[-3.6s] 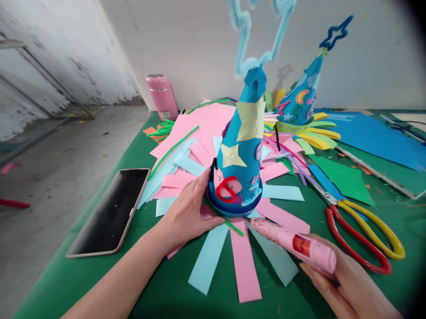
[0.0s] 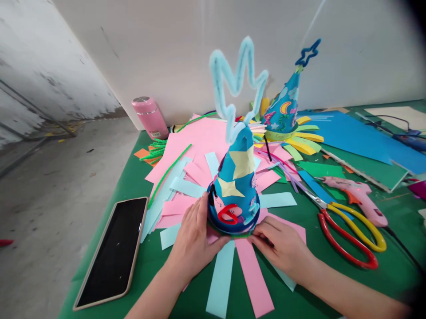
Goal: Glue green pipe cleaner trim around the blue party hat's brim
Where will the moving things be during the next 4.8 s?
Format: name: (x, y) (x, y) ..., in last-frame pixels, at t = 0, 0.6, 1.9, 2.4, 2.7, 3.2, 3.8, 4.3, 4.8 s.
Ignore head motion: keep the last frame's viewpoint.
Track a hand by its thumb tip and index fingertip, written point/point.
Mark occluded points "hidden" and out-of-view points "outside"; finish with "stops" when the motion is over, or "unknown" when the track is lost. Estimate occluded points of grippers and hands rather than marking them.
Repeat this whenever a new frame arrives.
right hand: (255, 237)/(255, 240) (253, 246)/(248, 245) (244, 243)/(238, 244) (242, 245)/(236, 243) (243, 243)/(236, 245) (250, 244)/(244, 245) (250, 244)/(244, 246) (253, 237)/(250, 239) (251, 233)/(260, 235)

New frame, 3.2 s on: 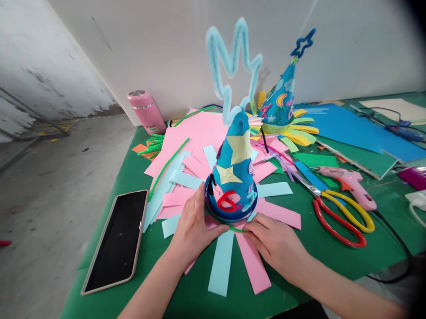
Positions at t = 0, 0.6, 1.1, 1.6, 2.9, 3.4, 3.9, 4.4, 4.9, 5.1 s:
blue party hat with yellow stars and paper fringe: (234, 170) (232, 170) (233, 172) (232, 173) (229, 175) (224, 174) (232, 180) (241, 182) (240, 197) (246, 188)
left hand: (224, 223)/(203, 182) (225, 224)/(204, 182) (224, 223)/(203, 183) (225, 222)/(204, 183) (229, 224)/(207, 175) (229, 218)/(198, 181) (232, 229)/(209, 180) (235, 232)/(217, 179) (232, 248)/(214, 189) (235, 243)/(222, 181)
right hand: (248, 230)/(242, 232) (248, 230)/(243, 233) (251, 223)/(248, 226) (249, 219)/(257, 221) (243, 219)/(255, 177) (250, 209)/(257, 174) (262, 200)/(253, 175) (269, 198)/(266, 170) (267, 216)/(263, 189) (270, 212)/(266, 186)

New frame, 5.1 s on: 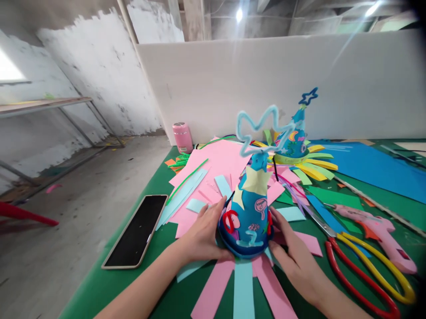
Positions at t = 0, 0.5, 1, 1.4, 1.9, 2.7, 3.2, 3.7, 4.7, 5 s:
blue party hat with yellow stars and paper fringe: (250, 208) (249, 194) (249, 192) (250, 191) (251, 191) (250, 193) (250, 192) (249, 193) (245, 196) (245, 195)
green pipe cleaner: (187, 177) (187, 177) (187, 177) (187, 177) (187, 177) (187, 177) (187, 177) (187, 177) (194, 171) (190, 157)
left hand: (232, 262)/(229, 197) (233, 246)/(227, 190) (230, 242)/(226, 191) (230, 243)/(226, 192) (233, 244)/(227, 192) (233, 244)/(225, 192) (230, 238)/(225, 190) (223, 231)/(222, 190) (188, 179)/(185, 173) (184, 175)/(181, 170)
right hand: (271, 238)/(271, 211) (263, 231)/(266, 199) (260, 234)/(268, 199) (260, 232)/(267, 198) (256, 240)/(274, 200) (242, 239)/(260, 204) stops

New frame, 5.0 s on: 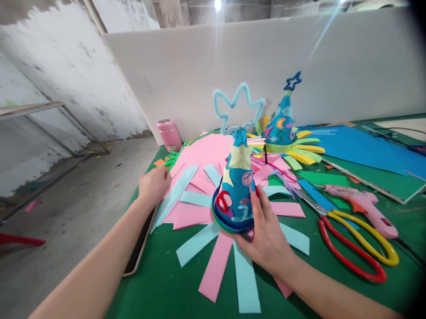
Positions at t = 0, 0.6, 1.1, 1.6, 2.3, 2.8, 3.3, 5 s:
blue party hat with yellow stars and paper fringe: (237, 186) (238, 184) (238, 183) (238, 181) (238, 179) (239, 179) (240, 180) (244, 177)
green pipe cleaner: (178, 155) (133, 173) (235, 244) (232, 239) (227, 245) stops
left hand: (174, 174)/(170, 170) (189, 241)/(197, 228) (219, 233)/(219, 230) (221, 232)/(212, 187) (227, 232)/(219, 190) (227, 231)/(217, 189) (226, 230)/(216, 189) (229, 232)/(216, 190)
right hand: (240, 229)/(251, 193) (241, 230)/(252, 193) (238, 231)/(252, 192) (237, 230)/(251, 193) (239, 230)/(251, 193) (241, 232)/(253, 193) (339, 206)/(361, 183) unknown

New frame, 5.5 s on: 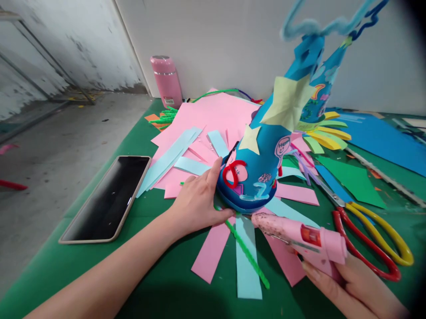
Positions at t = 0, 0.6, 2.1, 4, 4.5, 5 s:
right hand: (307, 267)/(295, 233) (300, 270)/(290, 239) (303, 269)/(294, 243) (304, 265)/(293, 236) (303, 262)/(289, 233) (306, 264)/(292, 229)

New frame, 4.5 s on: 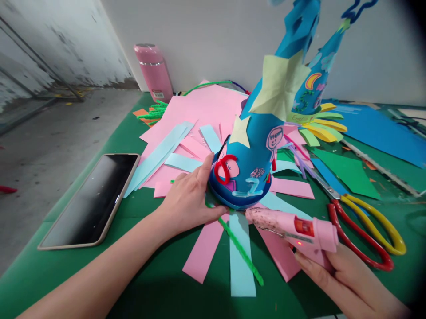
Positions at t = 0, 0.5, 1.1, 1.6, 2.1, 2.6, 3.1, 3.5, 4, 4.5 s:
blue party hat with yellow stars and paper fringe: (256, 138) (256, 138) (255, 138) (255, 138) (255, 137) (255, 138) (255, 138) (253, 138) (250, 141) (249, 143)
pink hot glue gun: (303, 233) (305, 233) (304, 233) (313, 233) (321, 232) (311, 234) (311, 233) (320, 232) (343, 227) (412, 184)
right hand: (297, 258)/(283, 228) (300, 259)/(286, 225) (300, 263)/(285, 218) (304, 257)/(289, 221) (311, 260)/(300, 233) (298, 258)/(279, 221) (302, 258)/(283, 220) (307, 258)/(294, 233) (321, 250)/(308, 228) (399, 201)/(391, 200)

